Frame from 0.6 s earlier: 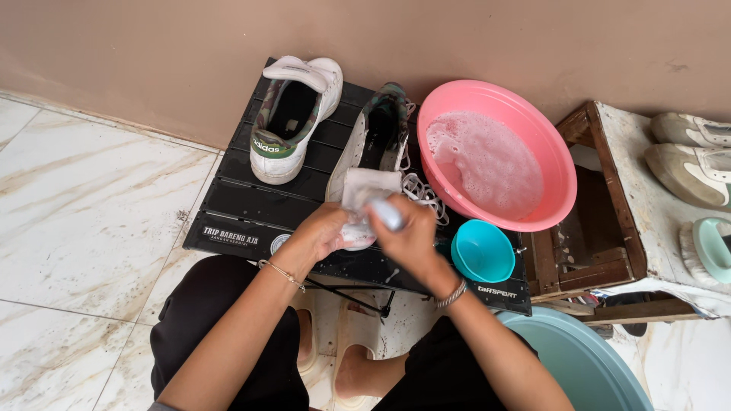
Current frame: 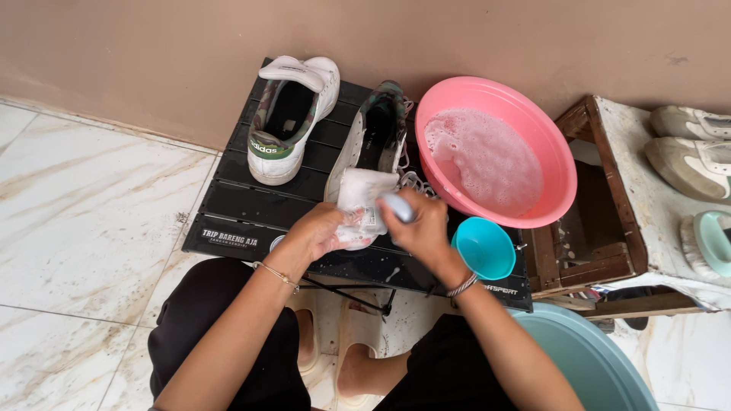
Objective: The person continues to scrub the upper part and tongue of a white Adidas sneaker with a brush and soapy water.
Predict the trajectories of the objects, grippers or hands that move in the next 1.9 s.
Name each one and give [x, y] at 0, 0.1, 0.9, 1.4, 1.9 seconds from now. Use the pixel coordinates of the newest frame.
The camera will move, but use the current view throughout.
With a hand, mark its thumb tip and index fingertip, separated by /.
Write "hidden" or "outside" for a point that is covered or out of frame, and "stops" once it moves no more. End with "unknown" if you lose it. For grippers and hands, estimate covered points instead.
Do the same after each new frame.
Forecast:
small pale blue scrub brush: [395, 207] [376, 231] [426, 192] [369, 237] [402, 210]
left hand: [365, 217]/[360, 212] [354, 216]/[351, 210] [362, 213]/[352, 191] [353, 209]/[351, 202] [362, 209]/[362, 202]
right hand: [379, 202]/[390, 211] [358, 227]/[373, 237] [416, 189]/[423, 196] [357, 242]/[368, 249] [388, 216]/[403, 220]

